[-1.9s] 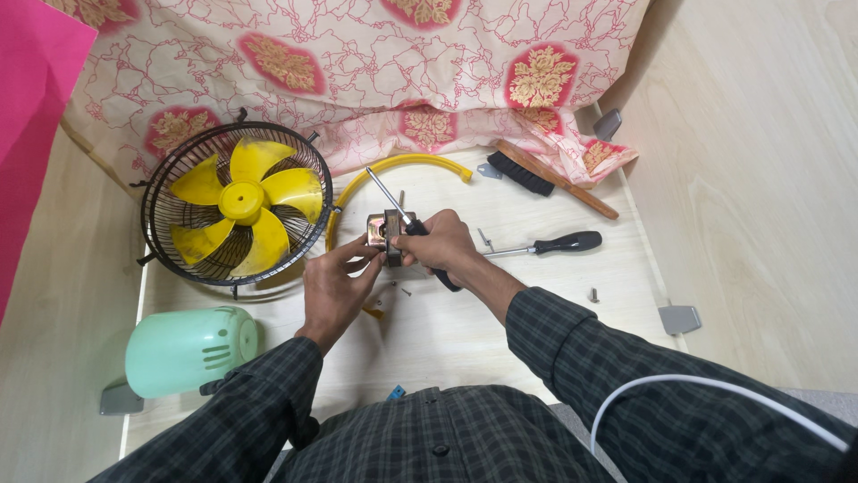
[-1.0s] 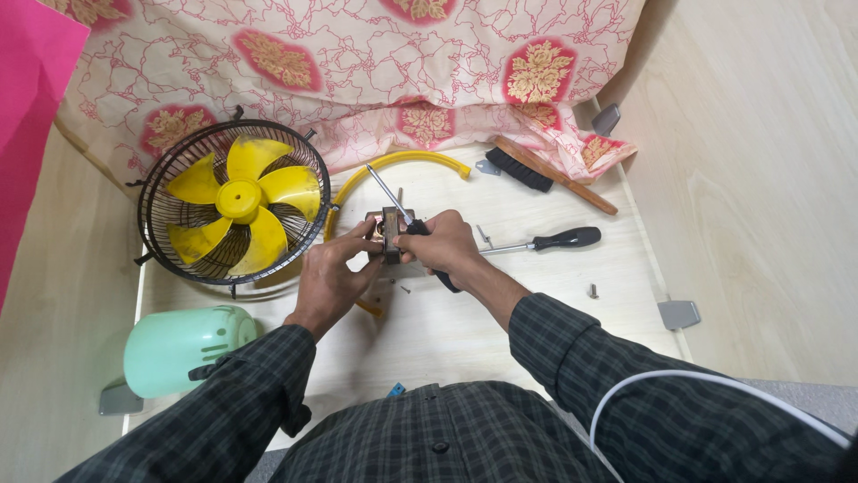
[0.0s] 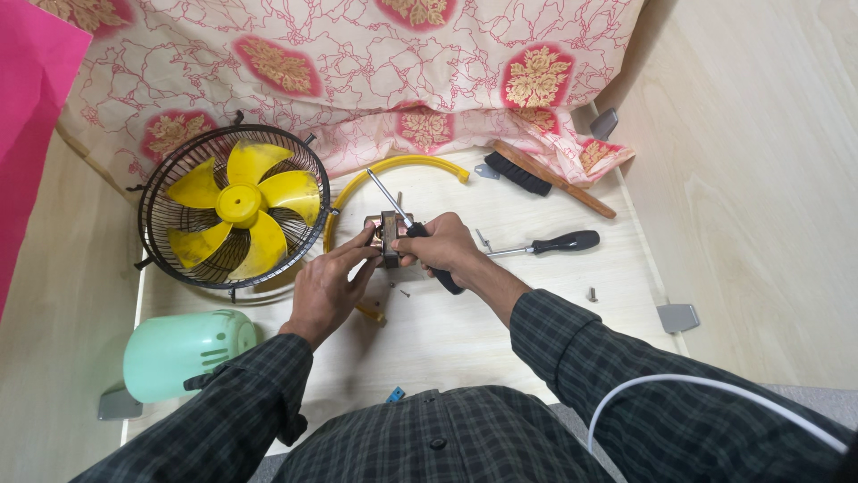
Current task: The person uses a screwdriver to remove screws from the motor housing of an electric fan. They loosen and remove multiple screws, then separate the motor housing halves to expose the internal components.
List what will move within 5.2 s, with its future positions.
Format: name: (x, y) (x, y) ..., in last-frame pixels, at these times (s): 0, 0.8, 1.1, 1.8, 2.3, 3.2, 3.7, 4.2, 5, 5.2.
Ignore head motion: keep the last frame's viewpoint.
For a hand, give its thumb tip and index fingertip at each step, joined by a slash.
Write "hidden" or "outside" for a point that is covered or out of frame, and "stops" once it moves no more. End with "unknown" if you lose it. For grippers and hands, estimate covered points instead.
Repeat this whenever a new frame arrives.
black-handled Phillips screwdriver: (416, 231) (460, 243) (480, 242) (473, 245) (470, 236) (477, 250) (477, 249) (463, 244) (418, 232) (418, 231)
left hand: (376, 265)/(374, 258) (374, 264)/(373, 257) (375, 264)/(373, 257) (373, 264)/(374, 258) (373, 264)/(373, 257) (378, 262)/(371, 234) (379, 264)/(382, 246) stops
right hand: (396, 246)/(407, 254) (457, 258)/(457, 256) (482, 258)/(479, 245) (473, 262)/(471, 250) (475, 250)/(470, 230) (487, 265)/(471, 240) (482, 265)/(479, 250) (433, 263)/(445, 270) (394, 249)/(409, 257) (395, 248)/(407, 256)

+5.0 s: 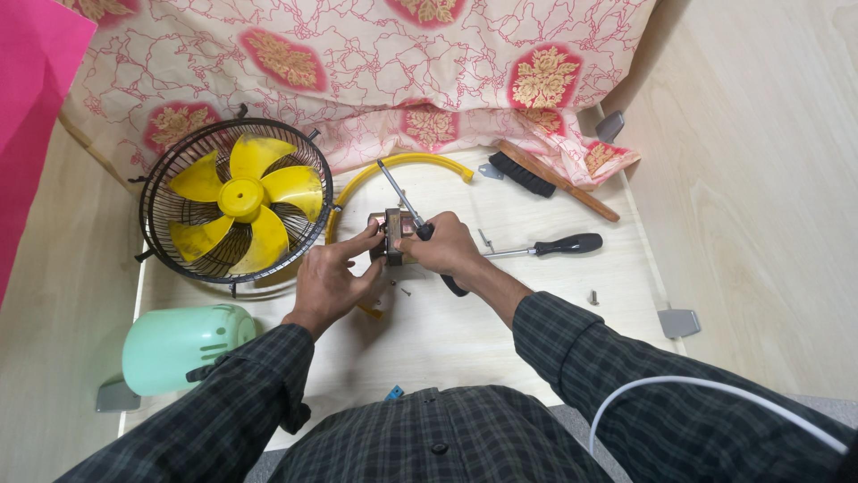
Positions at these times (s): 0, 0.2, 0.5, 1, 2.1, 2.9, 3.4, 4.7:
black-handled Phillips screwdriver: (422, 229) (422, 228) (422, 228) (427, 229) (478, 254) (478, 245) (481, 261) (418, 227)
right hand: (397, 246)/(412, 254) (398, 245)/(410, 253) (398, 246)/(411, 254) (397, 246)/(412, 255) (454, 262)/(475, 272) (486, 259)/(484, 241) (474, 281)/(482, 264) (398, 238)/(419, 235)

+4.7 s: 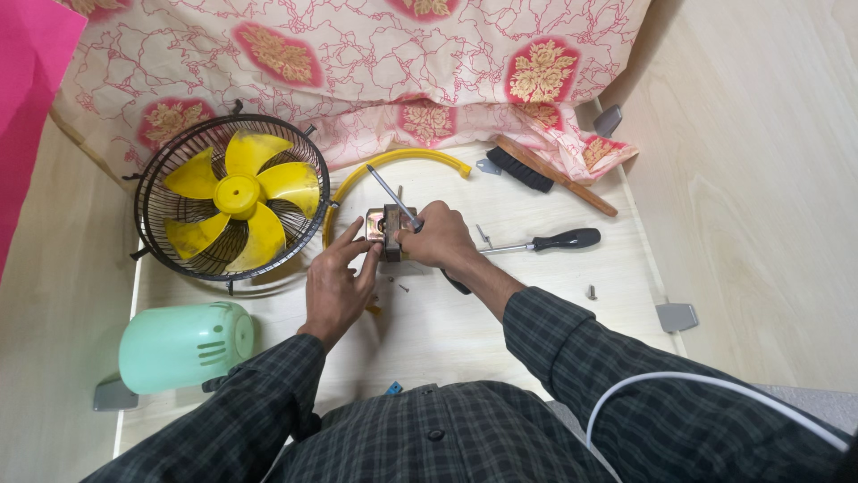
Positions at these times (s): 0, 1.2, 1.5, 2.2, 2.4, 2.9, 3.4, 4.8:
black-handled Phillips screwdriver: (417, 225) (420, 223) (423, 224) (483, 238) (481, 246) (481, 245) (480, 243) (479, 235)
left hand: (376, 254)/(375, 249) (380, 255)/(379, 252) (380, 252)/(375, 251) (395, 262)/(390, 233) (401, 261)/(393, 232) (400, 259)/(393, 240) (400, 260)/(393, 241) (380, 265)/(386, 236)
right hand: (396, 237)/(418, 234) (399, 237)/(417, 241) (399, 236)/(418, 240) (456, 245)/(463, 240) (450, 256)/(458, 254) (449, 256)/(459, 252) (449, 255)/(459, 251) (465, 251)/(474, 239)

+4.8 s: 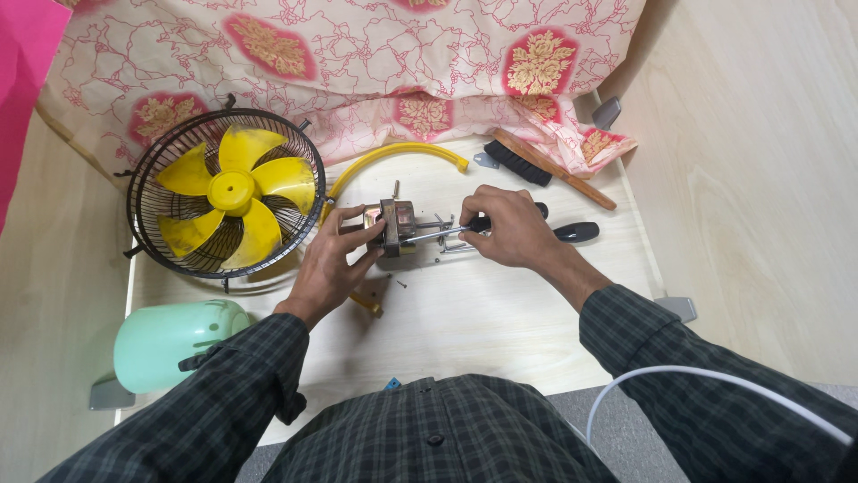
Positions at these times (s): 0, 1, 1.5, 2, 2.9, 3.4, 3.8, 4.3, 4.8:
black-handled Phillips screwdriver: (476, 225) (476, 226) (477, 230) (478, 240) (479, 241) (477, 236) (482, 255) (480, 219) (448, 209)
left hand: (376, 256)/(382, 226) (373, 255)/(376, 247) (373, 253)/(375, 246) (377, 252)/(364, 232) (380, 249)/(371, 231) (379, 250)/(369, 233) (380, 252)/(363, 223) (425, 241)/(363, 212) (379, 211)/(374, 219)
right hand: (461, 241)/(470, 230) (464, 241)/(469, 231) (466, 246)/(472, 235) (475, 253)/(473, 237) (471, 265)/(458, 226) (472, 252)/(472, 230) (461, 268)/(482, 274) (456, 223)/(463, 233) (420, 198)/(418, 217)

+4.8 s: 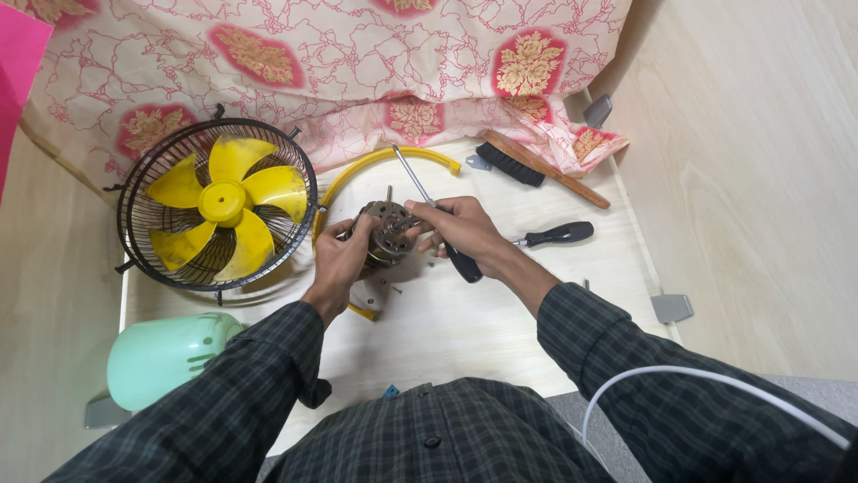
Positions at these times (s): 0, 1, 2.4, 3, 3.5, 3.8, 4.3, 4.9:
metal fan motor: (385, 233) (379, 232) (368, 233) stops
black-handled Phillips screwdriver: (437, 215) (484, 226) (447, 209) (423, 220) (411, 230) (398, 241) (406, 240) (414, 237)
long metal screw: (435, 238) (435, 238) (405, 236) (383, 251) hidden hidden hidden hidden
left hand: (369, 219)/(365, 227) (361, 228)/(339, 215) (363, 234)/(350, 219) (367, 233)/(356, 217) (361, 233)/(348, 220) stops
right hand: (408, 205)/(408, 223) (464, 238)/(468, 234) (410, 234)/(430, 222) (386, 250)/(414, 243) (384, 242)/(407, 239) (379, 248)/(395, 240) (387, 247)/(405, 249) (385, 245)/(400, 247)

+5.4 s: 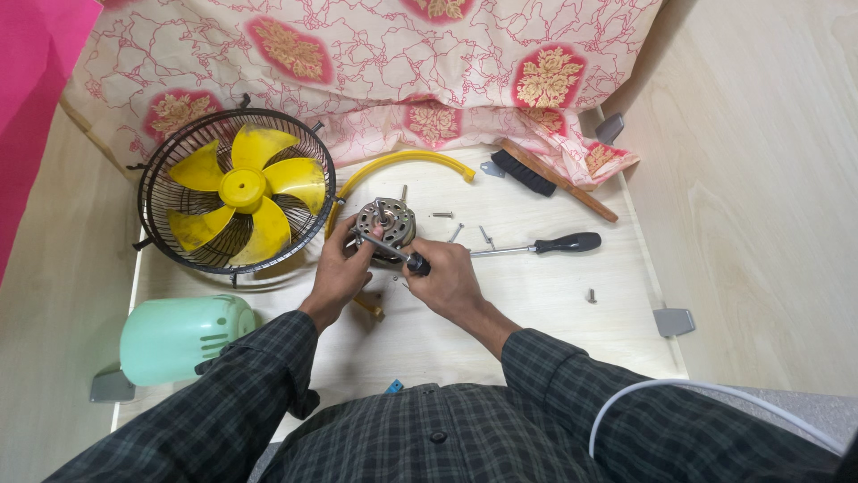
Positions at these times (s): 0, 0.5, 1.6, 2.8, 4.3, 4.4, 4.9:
black-handled Phillips screwdriver: (414, 262) (476, 234) (446, 263) (453, 258) (433, 244) stops
small metal nut: (441, 263) (441, 263) (415, 263) hidden hidden hidden hidden
left hand: (379, 232)/(364, 220) (368, 227)/(349, 220) (408, 277)/(411, 264) (393, 210)/(371, 212) (368, 237)/(333, 250) (371, 230)/(357, 253) (388, 257)/(377, 263)
right hand: (408, 267)/(406, 261) (451, 242)/(456, 245) (419, 261)/(414, 272) (433, 253)/(429, 254) (405, 248)/(405, 251) stops

